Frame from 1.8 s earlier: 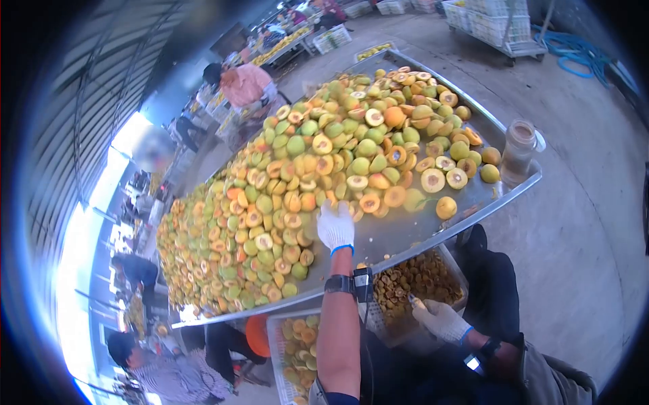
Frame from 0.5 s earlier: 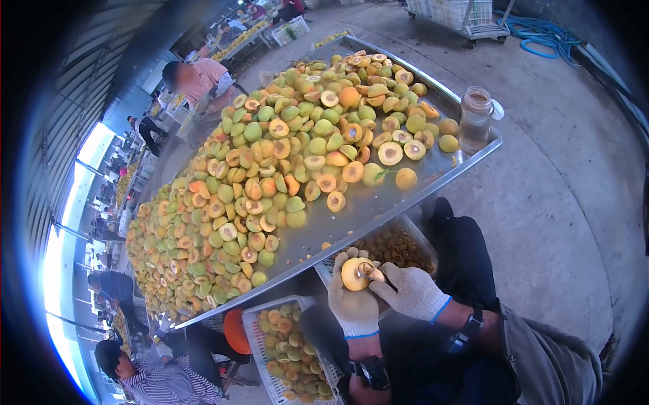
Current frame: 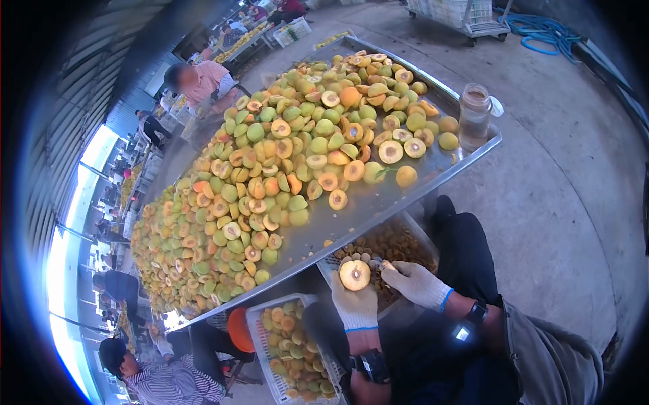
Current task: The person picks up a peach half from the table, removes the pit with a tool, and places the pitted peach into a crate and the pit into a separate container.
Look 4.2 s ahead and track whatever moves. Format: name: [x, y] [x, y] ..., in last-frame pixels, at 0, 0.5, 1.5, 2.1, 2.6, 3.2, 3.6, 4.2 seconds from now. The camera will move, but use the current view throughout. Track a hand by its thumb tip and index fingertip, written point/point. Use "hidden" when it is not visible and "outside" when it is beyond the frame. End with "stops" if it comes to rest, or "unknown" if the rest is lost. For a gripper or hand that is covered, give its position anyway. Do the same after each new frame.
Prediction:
metal pitting tool: [383, 265] [394, 256] [373, 286] [374, 289] [374, 286] [375, 291] [381, 290] [382, 291]
yellow peach half: [355, 274] [378, 277] [362, 283] [366, 284] [362, 283] [366, 284] [371, 282] [374, 283]
peach pit with yellow flesh: [356, 273] [379, 277] [366, 283] hidden hidden hidden hidden hidden
left hand: [335, 271]/[348, 259] [357, 276]/[372, 264] [337, 277]/[354, 269] [346, 274]/[363, 270] [335, 276]/[358, 266] [333, 276]/[364, 268] [341, 272]/[371, 268] [345, 275]/[373, 269]
right hand: [381, 274]/[385, 279] [386, 273]/[388, 263] [375, 296]/[383, 286] [376, 299]/[385, 286] [374, 297]/[383, 283] [378, 300]/[385, 288] [382, 300]/[389, 291] [385, 302]/[391, 294]

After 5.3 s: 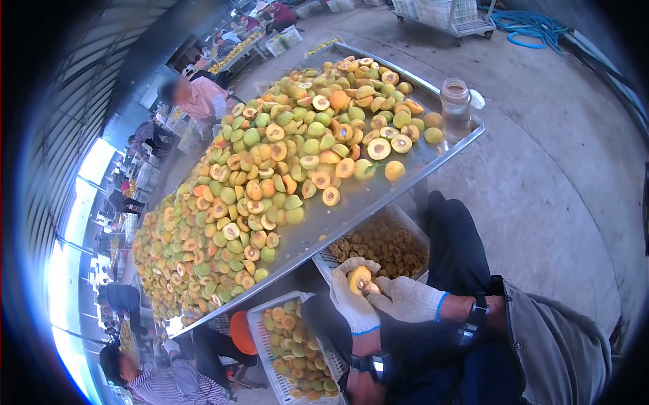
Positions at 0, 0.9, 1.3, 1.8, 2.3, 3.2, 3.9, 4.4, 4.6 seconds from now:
metal pitting tool: [369, 288] [374, 284] [374, 284] [374, 284] [374, 280] [373, 287] [374, 266] [370, 281] [376, 274]
peach pit with yellow flesh: hidden hidden hidden hidden hidden [367, 283] [370, 259] [361, 276] [366, 269]
left hand: [336, 271]/[360, 264] [338, 264]/[363, 263] [331, 265]/[361, 266] [334, 265]/[365, 265] [339, 258]/[370, 262] [335, 263]/[358, 258] [295, 375]/[293, 373] [348, 289]/[345, 278] [359, 276]/[356, 264]
right hand: [370, 297]/[378, 292] [377, 294]/[386, 293] [374, 291]/[379, 296] [374, 286]/[389, 307] [377, 284]/[390, 301] [380, 285]/[390, 302] [375, 272]/[379, 281] [371, 289]/[377, 284] [374, 281]/[380, 281]

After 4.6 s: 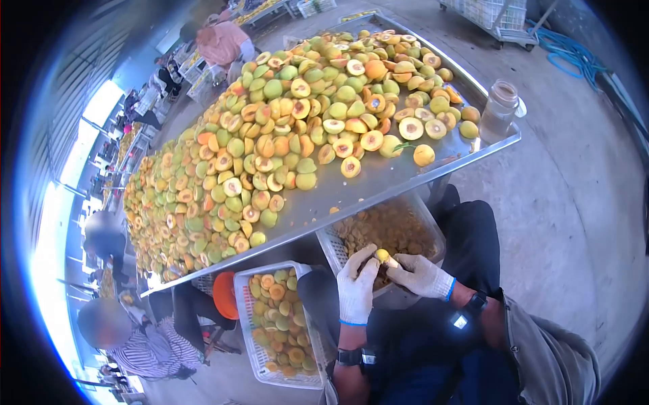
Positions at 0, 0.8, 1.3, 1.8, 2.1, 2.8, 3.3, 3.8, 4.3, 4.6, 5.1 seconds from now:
metal pitting tool: [390, 262] [396, 254] [401, 234] [401, 231] [405, 233] [391, 252] [383, 259] [386, 259] [386, 270] [391, 262] [388, 275]
orange-fleshed peach half: [351, 167] [351, 167] [351, 167] [361, 164] [350, 181] [372, 251] [371, 255] [375, 254] [375, 261] [383, 256] [382, 265]
left hand: [374, 262]/[371, 247] [383, 256]/[386, 245] [344, 215]/[348, 213] [363, 166]/[347, 165] [346, 175]/[352, 175] [353, 242]/[364, 230] [344, 245]/[369, 238] [354, 234]/[377, 232] [347, 243]/[376, 245] [354, 241]/[385, 239] [349, 246]/[384, 250]
right hand: [388, 270]/[393, 270] [401, 259]/[402, 280] [406, 238]/[403, 258] [406, 236]/[402, 257] [408, 239]/[402, 256] [395, 268]/[398, 261] [385, 270]/[391, 259] [388, 267]/[394, 262] [387, 280]/[392, 264] [394, 270]/[390, 279] [389, 280]/[398, 300]

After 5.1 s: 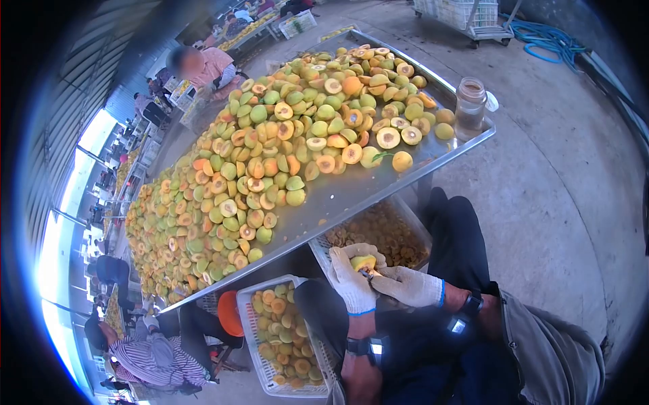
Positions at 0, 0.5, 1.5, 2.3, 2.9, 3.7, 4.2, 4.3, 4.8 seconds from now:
metal pitting tool: [371, 274] [370, 278] [387, 235] [383, 246] [393, 235] [409, 218] [375, 240] [374, 241] [370, 260]
orange-fleshed peach half: [363, 264] [366, 267] [321, 266] hidden hidden hidden hidden hidden hidden
yellow-orange peach half: [403, 161] [403, 161] [403, 161] [403, 161] [404, 161] [352, 236] [361, 260] [361, 262] [347, 266]
left hand: [331, 249]/[365, 251] [340, 246]/[374, 259] [298, 262]/[312, 250] [256, 350]/[256, 347] [407, 158]/[398, 152] [345, 244]/[350, 212] [354, 263]/[355, 237] [356, 260]/[356, 239] [330, 259]/[341, 248]
right hand: [372, 278]/[384, 297] [373, 282]/[386, 301] [391, 238]/[390, 259] [388, 240]/[387, 259] [410, 231]/[403, 249] [396, 232]/[394, 229] [370, 256]/[372, 248] [369, 258]/[372, 249] [369, 272]/[380, 267]

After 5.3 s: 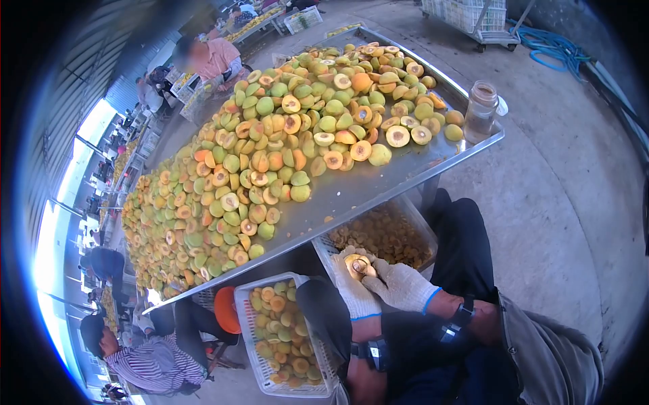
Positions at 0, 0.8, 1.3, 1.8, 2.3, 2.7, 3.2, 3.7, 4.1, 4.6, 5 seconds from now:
metal pitting tool: [365, 268] [369, 275] [376, 283] [375, 279] [373, 259] [380, 250] [383, 249] [391, 243] [386, 254] [392, 241] [388, 236]
yellow-orange peach half: [356, 266] [361, 268] [365, 272] [366, 269] [340, 260] [265, 342] hidden hidden hidden hidden hidden
yellow-green peach half: [318, 166] [318, 166] [318, 166] [318, 166] [318, 166] [318, 166] [318, 166] [318, 166] [322, 167] [339, 210] [375, 232]
left hand: [332, 259]/[350, 251] [342, 258]/[359, 255] [343, 256]/[374, 262] [345, 248]/[376, 266] [312, 254]/[330, 244] [257, 338]/[254, 336] [256, 316]/[255, 312] [314, 165]/[312, 174] [324, 167]/[319, 173] [342, 209]/[338, 199] [366, 230]/[372, 216]
right hand: [365, 280]/[373, 265] [368, 283]/[375, 278] [371, 289]/[378, 308] [374, 284]/[387, 300] [375, 257]/[387, 277] [381, 249]/[385, 268] [378, 261]/[385, 265] [388, 256]/[393, 263] [383, 263]/[389, 268] [389, 251]/[390, 253] [392, 250]/[389, 239]

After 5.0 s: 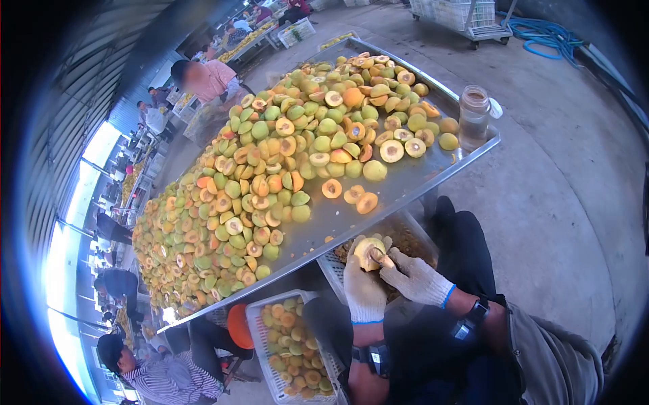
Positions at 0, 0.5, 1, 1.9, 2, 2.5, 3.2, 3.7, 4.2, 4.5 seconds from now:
metal pitting tool: [381, 257] [380, 264] [379, 268] [380, 280] [381, 280] [383, 288] [390, 260] [387, 265] [395, 257] [394, 256]
yellow-green peach half: [369, 253] [366, 260] [367, 262] [367, 267] [368, 268] [375, 278] [313, 288] hidden hidden hidden
left hand: [360, 253]/[366, 238] [342, 254]/[361, 240] [341, 253]/[361, 244] [330, 256]/[370, 255] [332, 255]/[372, 256] [342, 254]/[378, 270] [298, 286]/[302, 277] [253, 378]/[250, 382] [358, 203]/[346, 195] [372, 196]/[364, 191]
right hand: [385, 271]/[384, 259] [381, 271]/[382, 264] [377, 275]/[381, 271] [376, 292]/[378, 289] [375, 293]/[378, 291] [382, 295]/[395, 309] [397, 257]/[400, 283] [389, 263]/[394, 284] [397, 258]/[397, 279] [399, 256]/[398, 277]

